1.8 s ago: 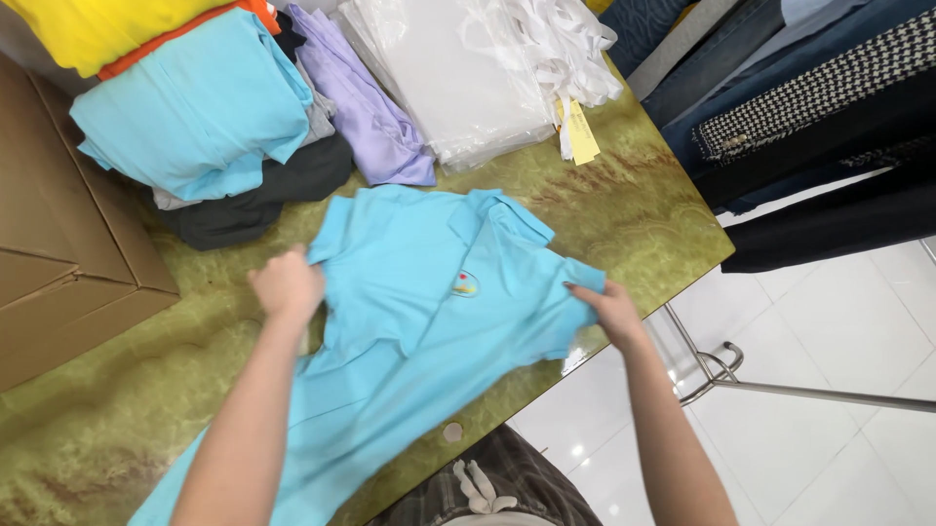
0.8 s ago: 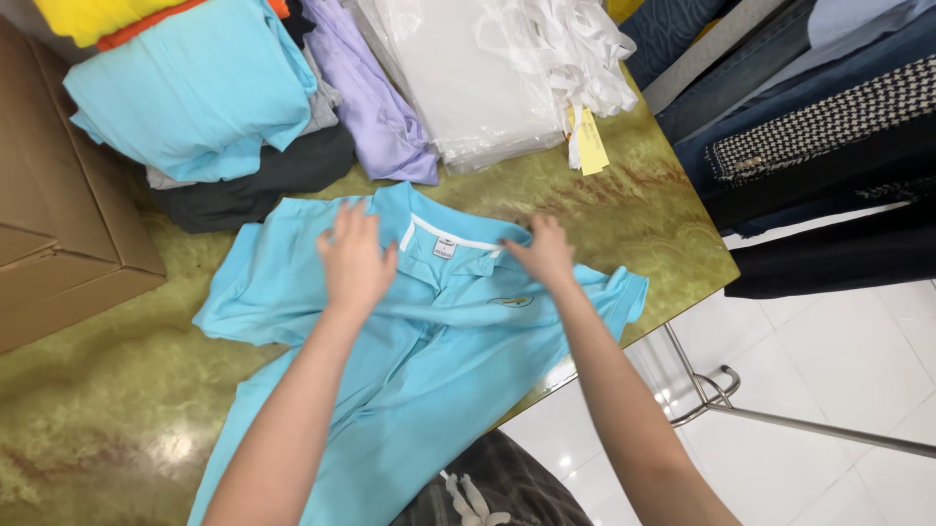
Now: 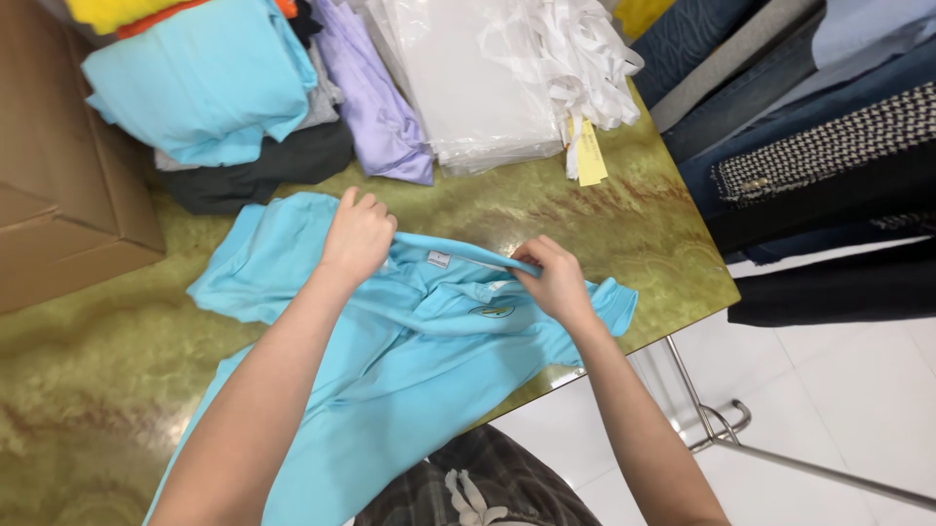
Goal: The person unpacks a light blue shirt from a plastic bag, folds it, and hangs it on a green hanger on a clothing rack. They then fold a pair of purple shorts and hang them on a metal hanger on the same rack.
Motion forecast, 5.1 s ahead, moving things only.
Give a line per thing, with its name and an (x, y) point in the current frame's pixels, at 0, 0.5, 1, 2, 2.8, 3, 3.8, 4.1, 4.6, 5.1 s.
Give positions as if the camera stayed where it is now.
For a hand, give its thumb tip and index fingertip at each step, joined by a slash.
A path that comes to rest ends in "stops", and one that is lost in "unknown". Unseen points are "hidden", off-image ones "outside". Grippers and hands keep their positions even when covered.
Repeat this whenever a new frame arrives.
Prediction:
light blue polo shirt: (395, 343) (380, 408) (446, 521) outside outside outside outside outside (935, 366) outside
left hand: (386, 226)/(383, 232) (333, 322)/(344, 339) (441, 499)/(428, 504) outside outside outside outside outside outside outside
right hand: (514, 273)/(515, 259) (539, 311)/(539, 305) (670, 446)/(674, 444) outside outside outside outside outside outside outside

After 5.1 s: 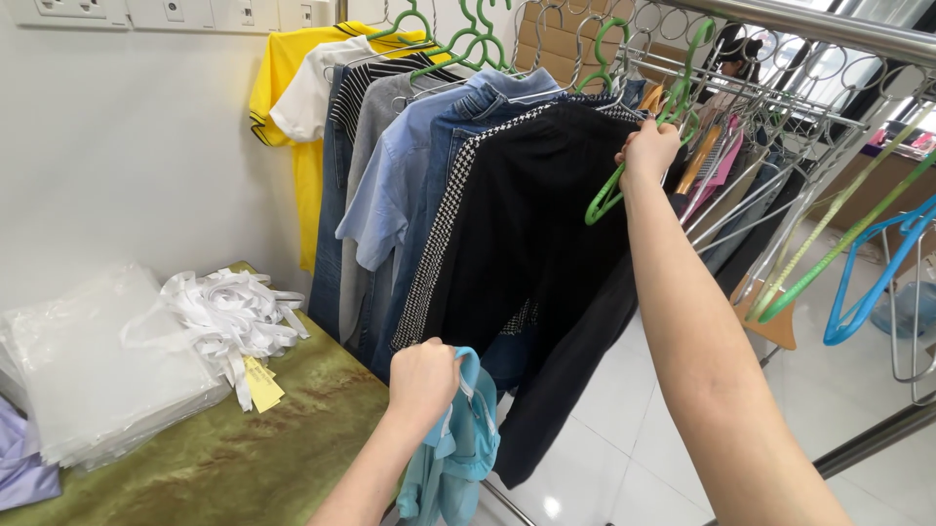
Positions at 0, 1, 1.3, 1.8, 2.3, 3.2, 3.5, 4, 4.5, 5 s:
light blue polo shirt: (456, 438) (454, 472) (458, 482) (468, 503) outside outside outside outside outside outside
green plastic hanger: (651, 146) (642, 175) (645, 203) (603, 313) (532, 407) (339, 492) (446, 446) (483, 464) (467, 494) (504, 484)
thin metal wire hanger: hidden (647, 172) (651, 192) (587, 251) (483, 328) outside stops
left hand: (457, 361)/(445, 368) (456, 376)/(438, 395) (463, 383)/(443, 400) (460, 419)/(447, 427) (420, 511)/(404, 519) outside outside (329, 501)/(306, 516) (458, 459)/(444, 473) (540, 493)/(496, 487)
right hand: (654, 121)/(641, 127) (648, 145)/(637, 154) (643, 189)/(634, 201) (608, 339)/(601, 334) (562, 438)/(555, 441) (388, 484)/(373, 484) (494, 444)/(476, 448) (536, 457)/(519, 461) (522, 487)/(509, 489) (547, 475)/(538, 470)

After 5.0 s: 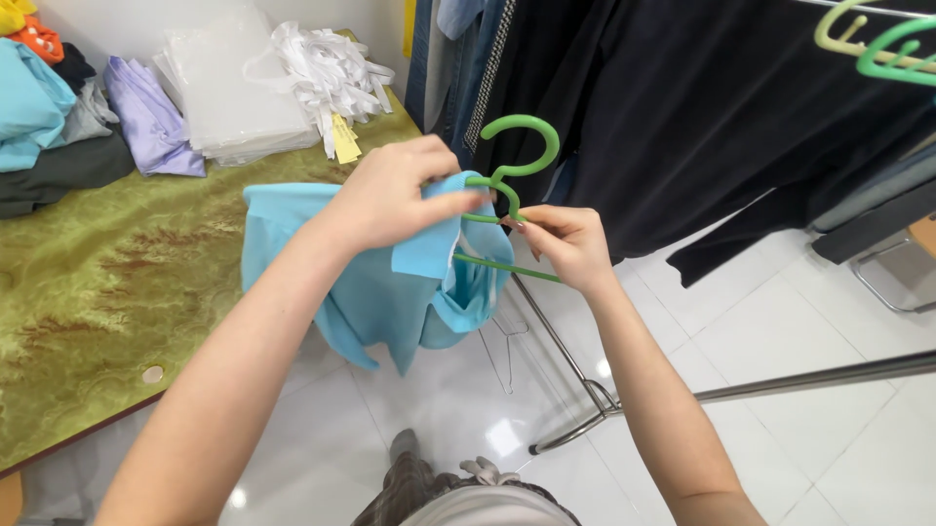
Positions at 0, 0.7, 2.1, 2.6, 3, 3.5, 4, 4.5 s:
light blue polo shirt: (388, 278) (373, 302) (396, 302) (433, 349) (546, 418) (530, 413) (523, 402) (448, 193)
green plastic hanger: (475, 219) (420, 189) (424, 216) (461, 248) (594, 254) (534, 244) (554, 246) (506, 47)
dark long-sleeved top on wooden hanger: (731, 124) (731, 124) (731, 124) (731, 124) (731, 124) (731, 124) (731, 124) (681, 144)
left hand: (479, 201)/(449, 196) (403, 189)/(370, 192) (415, 233)/(386, 246) (440, 245)/(423, 242) (487, 218)/(466, 186) (539, 284)/(510, 273) (499, 267)/(478, 282) (447, 101)/(443, 102)
right hand: (518, 224)/(511, 218) (585, 224)/(597, 208) (512, 228)/(513, 225) (515, 288)/(537, 314) (615, 318)/(631, 353) (501, 339)/(504, 324) (756, 243)/(755, 238) outside

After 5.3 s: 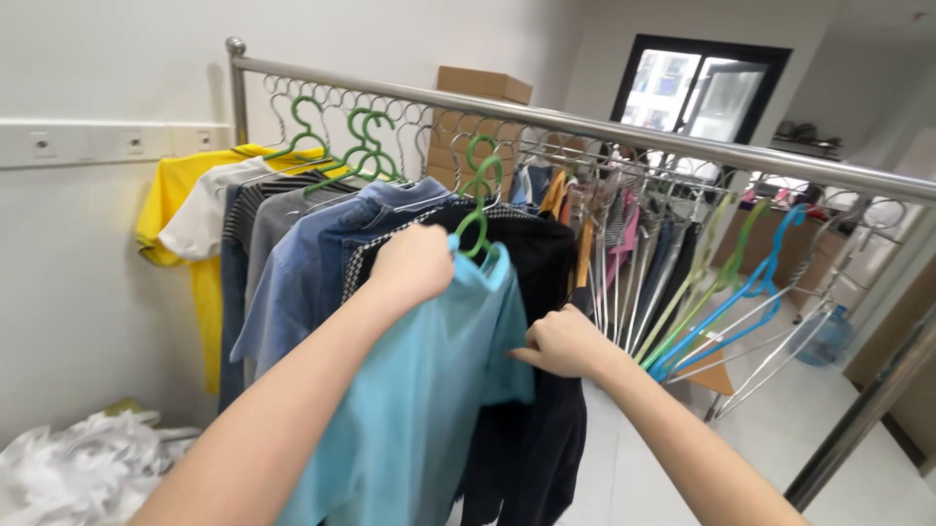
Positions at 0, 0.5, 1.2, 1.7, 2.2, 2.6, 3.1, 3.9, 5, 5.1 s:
light blue polo shirt: (417, 394) (485, 351) (475, 384) (398, 466) stops
green plastic hanger: (472, 234) (537, 190) (533, 212) hidden hidden hidden hidden hidden hidden hidden
dark long-sleeved top on wooden hanger: (553, 424) (544, 426) (524, 454) (468, 487) stops
left hand: (448, 256)/(433, 257) (515, 214)/(511, 222) (495, 267)/(501, 235) outside/(394, 472) outside outside outside outside outside outside
right hand: (511, 352)/(539, 359) (516, 355)/(533, 355) (510, 356)/(514, 349) (475, 465)/(466, 421) outside outside outside outside outside outside

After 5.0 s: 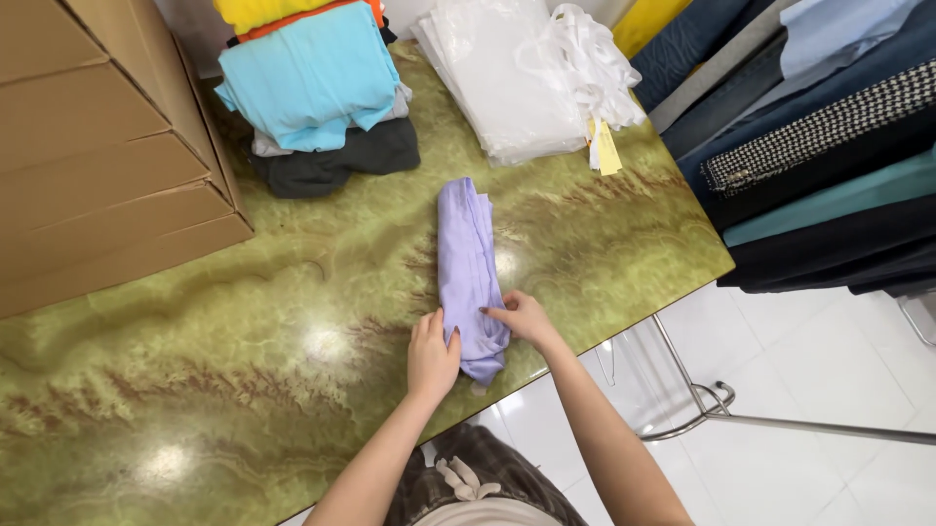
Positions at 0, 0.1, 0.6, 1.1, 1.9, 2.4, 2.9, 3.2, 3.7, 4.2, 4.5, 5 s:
purple satin shorts: (469, 278) (478, 278) (502, 266) (463, 287) (459, 285) (481, 277) (439, 289) (433, 293) (440, 293) (466, 279) (466, 279) (478, 282)
left hand: (455, 332)/(441, 311) (466, 333)/(453, 312) (455, 285)/(454, 289) (409, 304)/(394, 297) (461, 325)/(452, 284) (445, 332)/(436, 294) (398, 352)/(388, 313) (373, 291)/(368, 277) (362, 276)/(345, 258) (444, 300)/(435, 298) (522, 305)/(510, 308) (383, 274)/(356, 260)
right hand: (483, 312)/(498, 306) (493, 309)/(507, 308) (490, 303)/(492, 293) (505, 283)/(525, 269) (493, 303)/(486, 260) (592, 254)/(611, 226) (525, 255)/(543, 230) (524, 266)/(531, 249) (527, 245)/(530, 225) (459, 223)/(479, 206) (473, 268)/(486, 268) (533, 280)/(531, 276)

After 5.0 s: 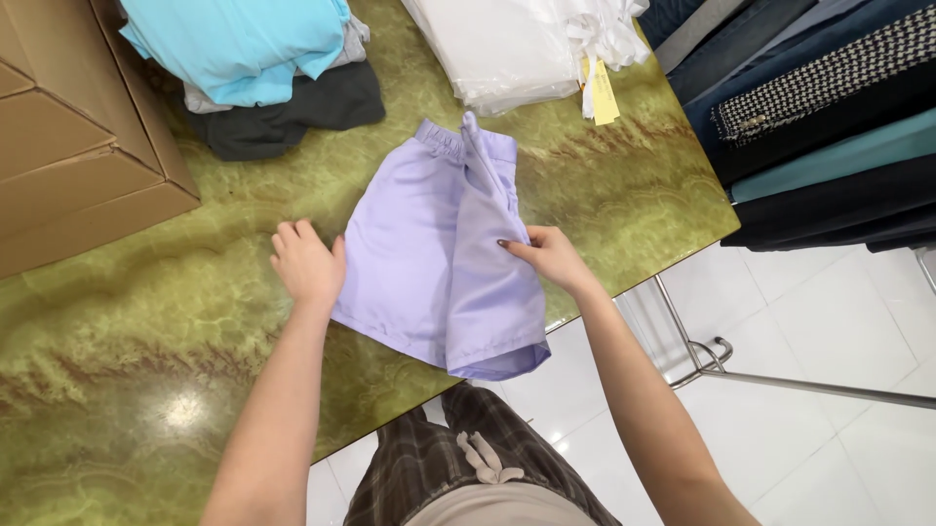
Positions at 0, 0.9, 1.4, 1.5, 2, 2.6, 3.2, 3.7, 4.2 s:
purple satin shorts: (443, 251) (462, 281) (462, 285) (462, 284) (481, 286) (553, 248) (609, 263) (663, 330) (733, 417)
left hand: (340, 243)/(308, 229) (356, 282)/(316, 256) (394, 273)/(368, 240) (391, 253)/(365, 224) (392, 190)/(355, 178) (484, 221)/(472, 219) (578, 273)/(575, 268) (603, 281)/(632, 263) (665, 370)/(668, 352)
right hand: (503, 250)/(502, 244) (552, 226)/(578, 199) (508, 248)/(516, 211) (508, 248)/(515, 210) (513, 245)/(521, 203) (545, 173)/(542, 199) (577, 263)/(564, 258) (681, 362)/(658, 338) (849, 456)/(830, 433)

